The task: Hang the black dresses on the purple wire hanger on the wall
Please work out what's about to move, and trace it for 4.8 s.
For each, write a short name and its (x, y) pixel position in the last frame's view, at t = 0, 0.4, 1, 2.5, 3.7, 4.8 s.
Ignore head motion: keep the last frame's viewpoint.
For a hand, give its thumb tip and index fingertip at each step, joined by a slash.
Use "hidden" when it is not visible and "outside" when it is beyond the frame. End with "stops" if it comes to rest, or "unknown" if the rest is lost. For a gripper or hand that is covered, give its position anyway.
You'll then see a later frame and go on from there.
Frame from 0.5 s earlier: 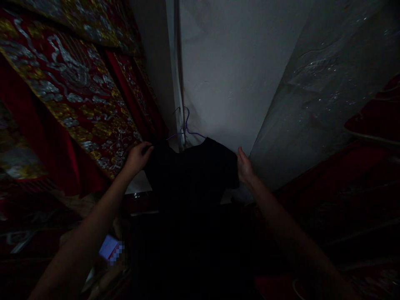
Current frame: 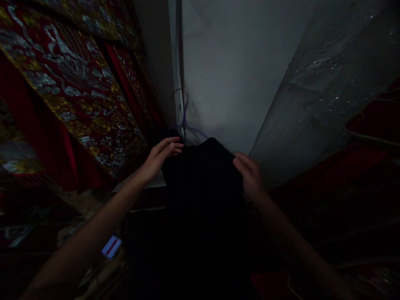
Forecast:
black dress: (203, 183) (183, 196) (181, 169) (182, 178) (176, 181) (188, 217)
purple wire hanger: (186, 127) (167, 176) (178, 118) (176, 131) stops
left hand: (175, 143)/(180, 140) (173, 188)/(177, 185) (157, 147)/(160, 142) (185, 205)/(186, 206) (125, 159)/(128, 161) unknown
right hand: (231, 159)/(226, 164) (202, 183)/(200, 175) (218, 125)/(215, 129) (187, 182)/(187, 191) (186, 177)/(186, 186) (189, 183)/(193, 189)

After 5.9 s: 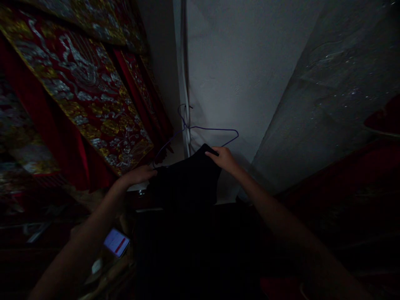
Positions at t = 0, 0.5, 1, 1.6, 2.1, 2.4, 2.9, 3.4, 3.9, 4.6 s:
black dress: (189, 190) (185, 188) (197, 176) (201, 179) (198, 176) (196, 171) (179, 205) (190, 172) (182, 174) (183, 176)
purple wire hanger: (189, 133) (189, 133) (188, 129) (188, 131) (188, 130) (169, 129) (168, 158) (207, 118) (187, 129) (187, 129)
left hand: (158, 174)/(152, 179) (159, 152)/(160, 150) (165, 147)/(169, 148) (168, 142)/(170, 143) (163, 144)/(163, 144) (166, 135)/(165, 139) (188, 149)/(192, 153) (174, 173)/(173, 164) (177, 196)/(173, 192) (184, 206)/(180, 201)
right hand: (205, 153)/(207, 157) (201, 157)/(204, 162) (228, 134)/(228, 131) (226, 134)/(222, 144) (238, 138)/(222, 146) (249, 125)/(215, 139) (193, 178)/(196, 151) (220, 151)/(229, 133) (206, 171)/(209, 170) (189, 193)/(190, 195)

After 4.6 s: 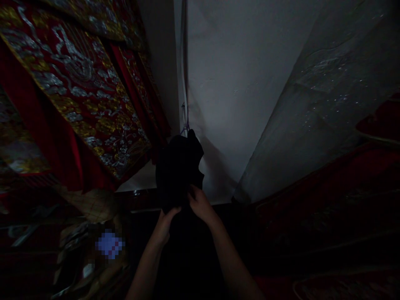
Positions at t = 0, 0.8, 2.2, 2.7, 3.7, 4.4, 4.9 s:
black dress: (180, 177) (186, 172) (188, 189) (191, 215) (187, 187) (200, 175) (196, 173)
left hand: (181, 206)/(177, 202) (185, 199)/(186, 202) (160, 182)/(165, 186) (186, 189)/(190, 189) (168, 146)/(170, 139) (168, 138)/(169, 134) (161, 141)/(163, 142)
right hand: (187, 193)/(187, 196) (193, 169)/(191, 175) (193, 186)/(192, 188) (192, 187)/(191, 190) (207, 160)/(205, 164) unknown

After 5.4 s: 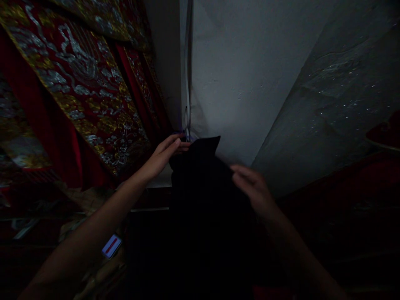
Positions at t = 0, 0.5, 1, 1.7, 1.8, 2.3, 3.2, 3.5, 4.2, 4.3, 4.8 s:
black dress: (201, 187) (180, 204) (188, 172) (195, 179) (193, 180) (192, 180) (194, 180) (194, 180) (191, 177) (195, 176) (186, 179)
purple wire hanger: (184, 136) (164, 159) (186, 119) (183, 132) stops
left hand: (180, 140)/(186, 140) (165, 163)/(164, 166) (179, 169)/(185, 157) (184, 200)/(182, 189) (185, 203)/(174, 186) (187, 208)/(189, 201) (192, 211)/(193, 208) (191, 212)/(192, 208) (199, 198)/(202, 192) (194, 181)/(195, 172) (174, 136)/(176, 138)
right hand: (231, 178)/(223, 174) (206, 177)/(205, 176) (227, 132)/(227, 133) (224, 169)/(227, 166) (204, 185)/(204, 187) (188, 202)/(190, 209) (193, 205)/(194, 211) (192, 204)/(191, 209) (196, 148)/(195, 152) (198, 150)/(197, 155) (195, 164)/(196, 168)

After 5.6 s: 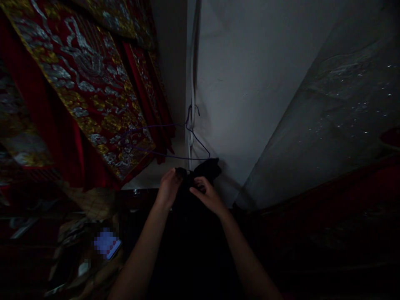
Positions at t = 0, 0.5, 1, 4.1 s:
black dress: (188, 208) (205, 206) (192, 187) (196, 177)
left hand: (177, 170)/(179, 172) (190, 210)/(193, 208) (161, 174)/(157, 179) (166, 138)/(165, 143)
right hand: (192, 190)/(192, 183) (205, 163)/(201, 162) (216, 151)/(223, 158) unknown

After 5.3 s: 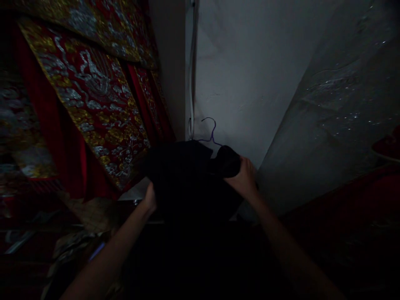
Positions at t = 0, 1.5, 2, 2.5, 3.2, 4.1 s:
black dress: (191, 187) (181, 192) (191, 187) (191, 186) (191, 188) (189, 197)
purple wire hanger: (212, 140) (195, 143) stops
right hand: (221, 174)/(233, 156) (189, 209)/(187, 216) (192, 218)/(194, 226) (201, 152)/(200, 160) (197, 163)/(195, 171) (200, 196)/(199, 204)

